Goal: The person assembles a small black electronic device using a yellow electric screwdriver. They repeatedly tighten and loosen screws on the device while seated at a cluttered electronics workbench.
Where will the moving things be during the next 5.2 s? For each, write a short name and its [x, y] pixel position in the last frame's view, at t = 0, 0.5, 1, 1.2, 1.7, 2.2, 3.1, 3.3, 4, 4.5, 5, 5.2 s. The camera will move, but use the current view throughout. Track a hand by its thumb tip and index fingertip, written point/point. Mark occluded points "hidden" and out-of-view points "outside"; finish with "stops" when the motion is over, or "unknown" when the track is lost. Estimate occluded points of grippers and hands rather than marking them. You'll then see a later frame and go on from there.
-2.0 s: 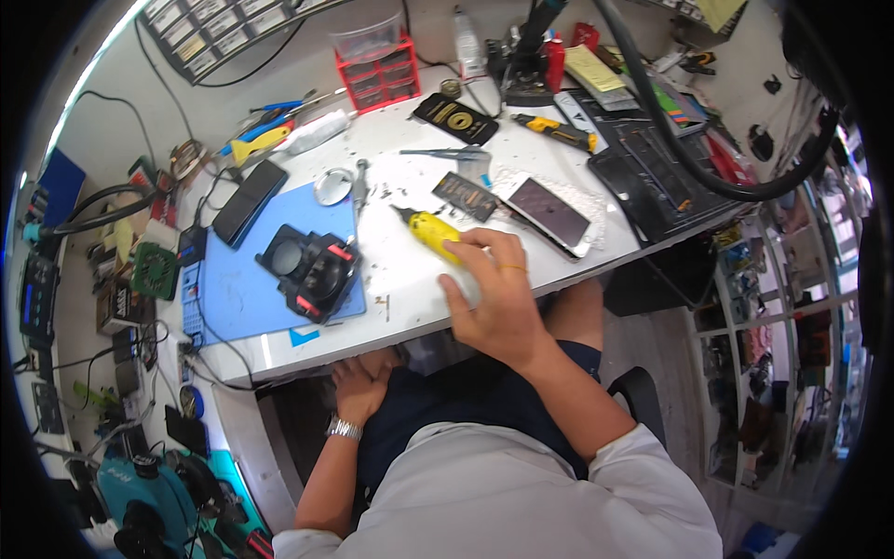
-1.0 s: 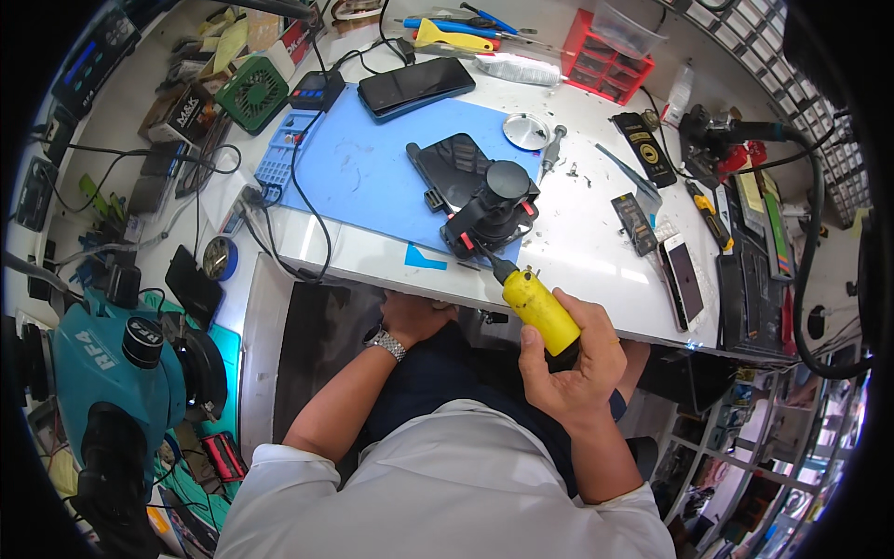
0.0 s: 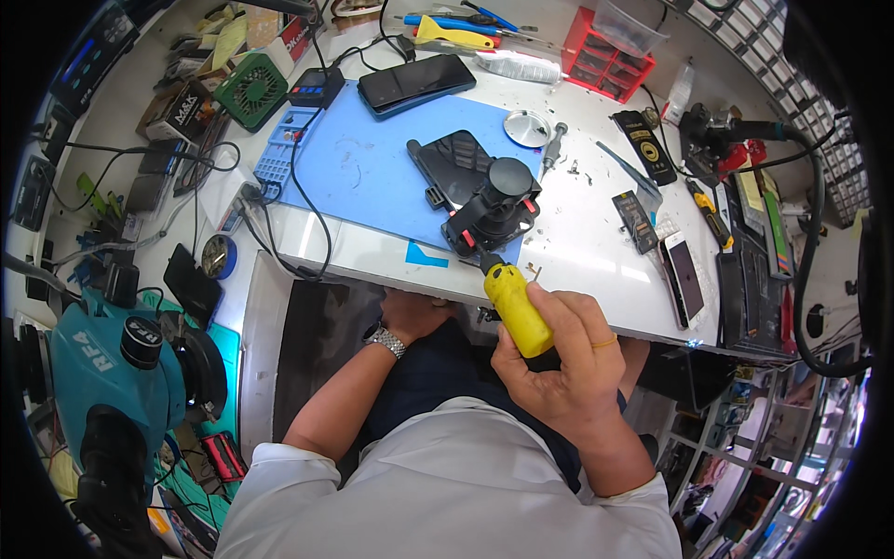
yellow squeeze bottle with black nozzle: [517, 307] [531, 321] [542, 324] [546, 324] [531, 316] [533, 318] [544, 324] [541, 322] [535, 317] [526, 304] stops
right hand: [506, 335]/[533, 282] [523, 344]/[548, 299] [532, 347]/[559, 302] [535, 346]/[562, 304] [518, 336]/[548, 291] [522, 338]/[552, 294] [536, 344]/[562, 302] [533, 343]/[559, 299] [526, 337]/[553, 291] [520, 326]/[542, 281] [515, 323]/[538, 277] [513, 322]/[536, 277]

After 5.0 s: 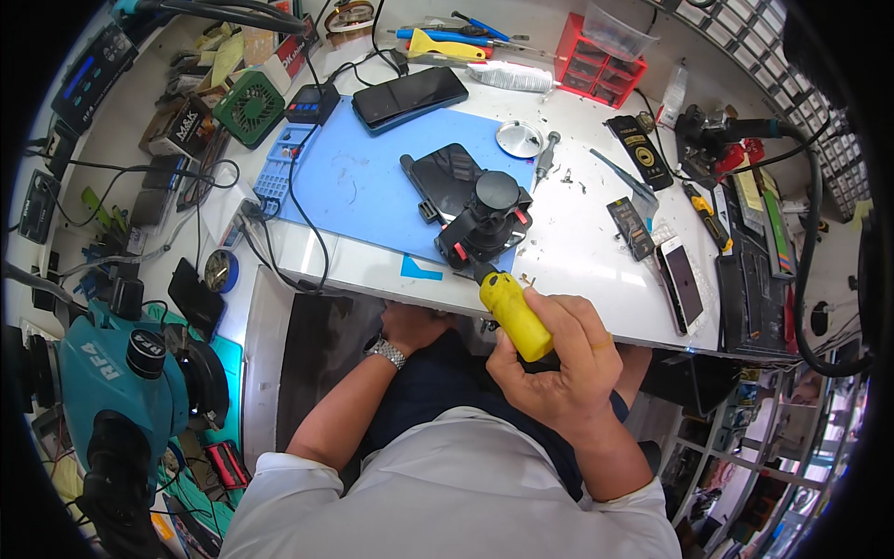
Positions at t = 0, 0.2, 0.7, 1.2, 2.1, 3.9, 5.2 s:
yellow squeeze bottle with black nozzle: [514, 314] [512, 313] [511, 312] [509, 313] [600, 246] [597, 257] [597, 257]
left hand: [457, 318]/[442, 287] [456, 318]/[443, 287] [455, 318]/[444, 289] [457, 318]/[443, 287] [481, 377]/[482, 359] [461, 205]/[494, 170] [479, 214]/[487, 155]
right hand: [508, 334]/[529, 289] [506, 333]/[526, 288] [502, 337]/[524, 283] [501, 342]/[522, 285] [561, 283]/[604, 257] [581, 382]/[611, 375] [581, 381]/[612, 373]

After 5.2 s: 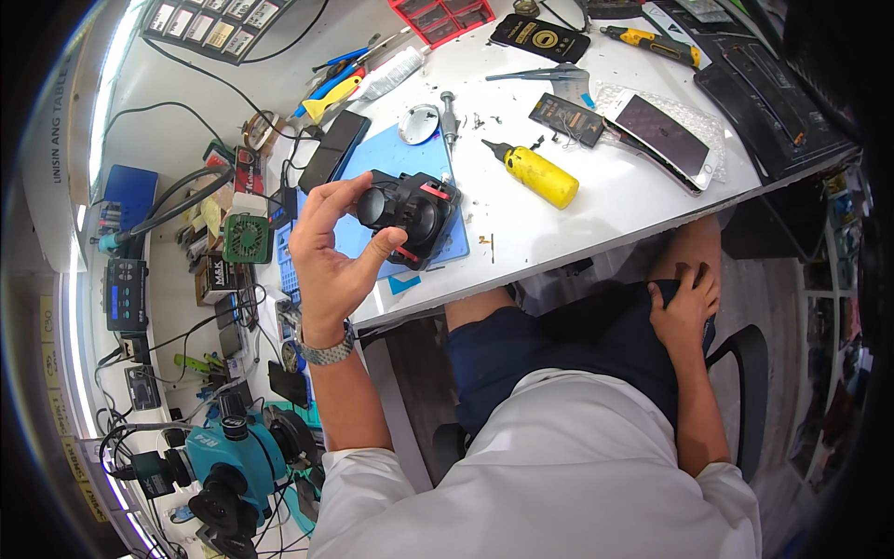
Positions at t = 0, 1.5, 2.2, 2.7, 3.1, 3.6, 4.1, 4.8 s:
left hand: [398, 221]/[370, 175] [400, 227]/[366, 177] [390, 227]/[359, 174] [384, 232]/[348, 171] [361, 245]/[334, 217] [388, 254]/[349, 216] [422, 259]/[394, 243] [423, 256]/[399, 242]
right hand: [657, 289]/[685, 265] [657, 290]/[685, 264] [657, 289]/[684, 264] [658, 288]/[686, 262] [663, 286]/[692, 263] [576, 267]/[573, 260] [418, 209]/[372, 193] [413, 212]/[386, 177]

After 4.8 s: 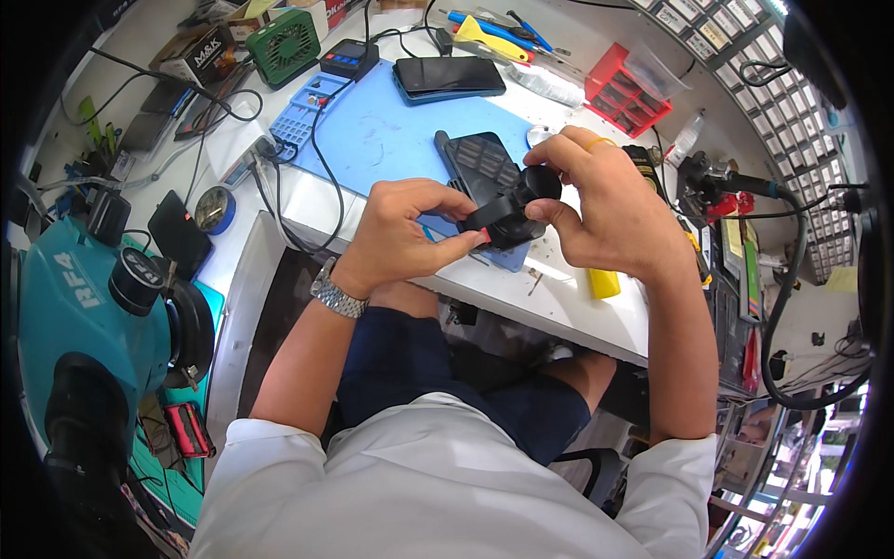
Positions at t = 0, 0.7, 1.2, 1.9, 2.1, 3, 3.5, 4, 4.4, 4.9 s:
right hand: [532, 211]/[543, 167] [537, 206]/[541, 169] [534, 209]/[537, 168] [531, 210]/[533, 170] [537, 214]/[529, 174] [532, 210]/[533, 174] [530, 211]/[536, 172] [531, 210]/[535, 172] [524, 210]/[536, 169] [598, 234]/[610, 209]

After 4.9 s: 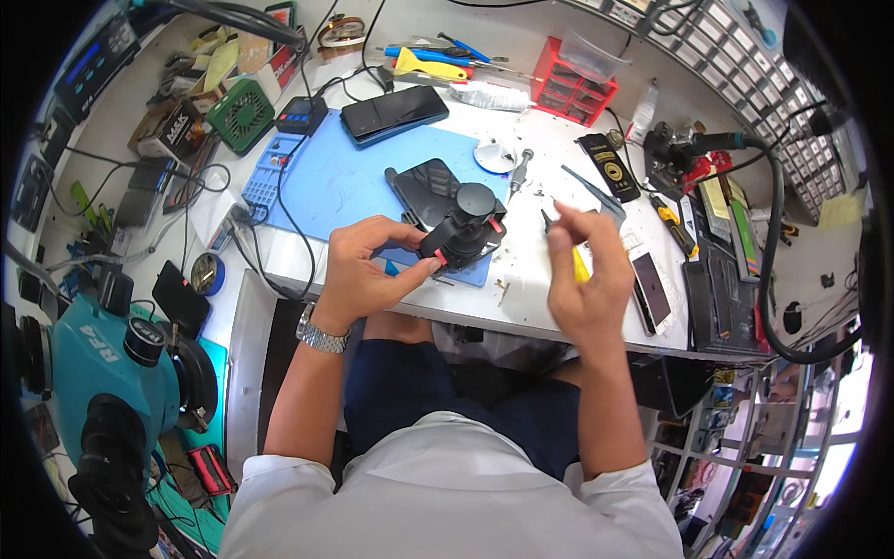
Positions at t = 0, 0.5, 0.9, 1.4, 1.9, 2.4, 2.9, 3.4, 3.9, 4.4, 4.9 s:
left hand: [431, 263]/[419, 240] [418, 259]/[405, 238] [397, 250]/[385, 221] [362, 226]/[351, 210] [347, 220]/[345, 209] [346, 217]/[352, 206] [346, 217]/[349, 205] [345, 216]/[350, 204] [382, 221]/[372, 186] [438, 219]/[427, 167] [388, 224]/[374, 187]
right hand: [551, 234]/[556, 207] [482, 359]/[491, 344] [540, 370]/[547, 364] [556, 393]/[585, 379] [558, 389]/[585, 380] [559, 388]/[586, 379] [560, 389]/[585, 378] [559, 389]/[586, 379] [559, 389]/[589, 377] [561, 388]/[586, 377] [556, 335]/[585, 312]

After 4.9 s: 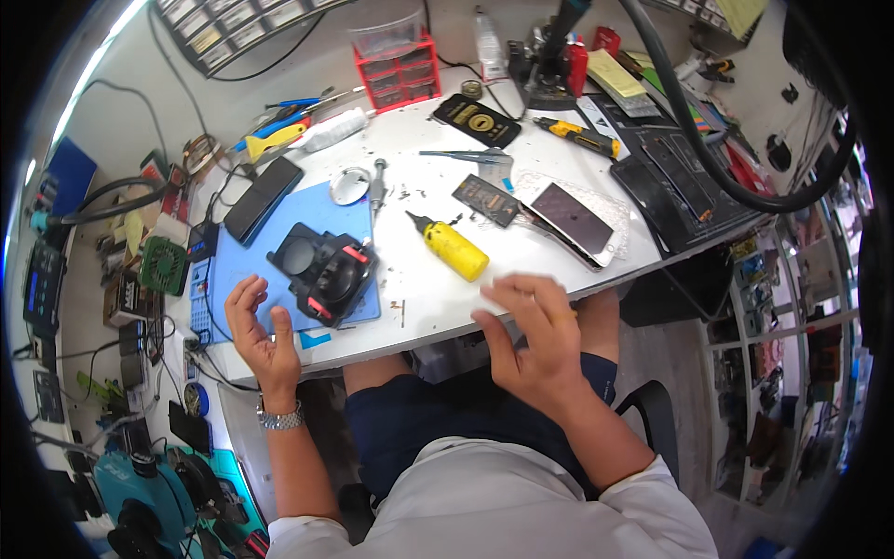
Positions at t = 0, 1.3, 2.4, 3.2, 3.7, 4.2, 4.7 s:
yellow squeeze bottle with black nozzle: [454, 249] [377, 348] [356, 344] [356, 330] [372, 343] [381, 349] [399, 341]
right hand: [480, 326]/[493, 290] [385, 358]/[375, 323] [369, 359]/[349, 319] [366, 343]/[352, 307] [382, 355]/[371, 318] [389, 363]/[379, 323] [409, 353]/[403, 310]

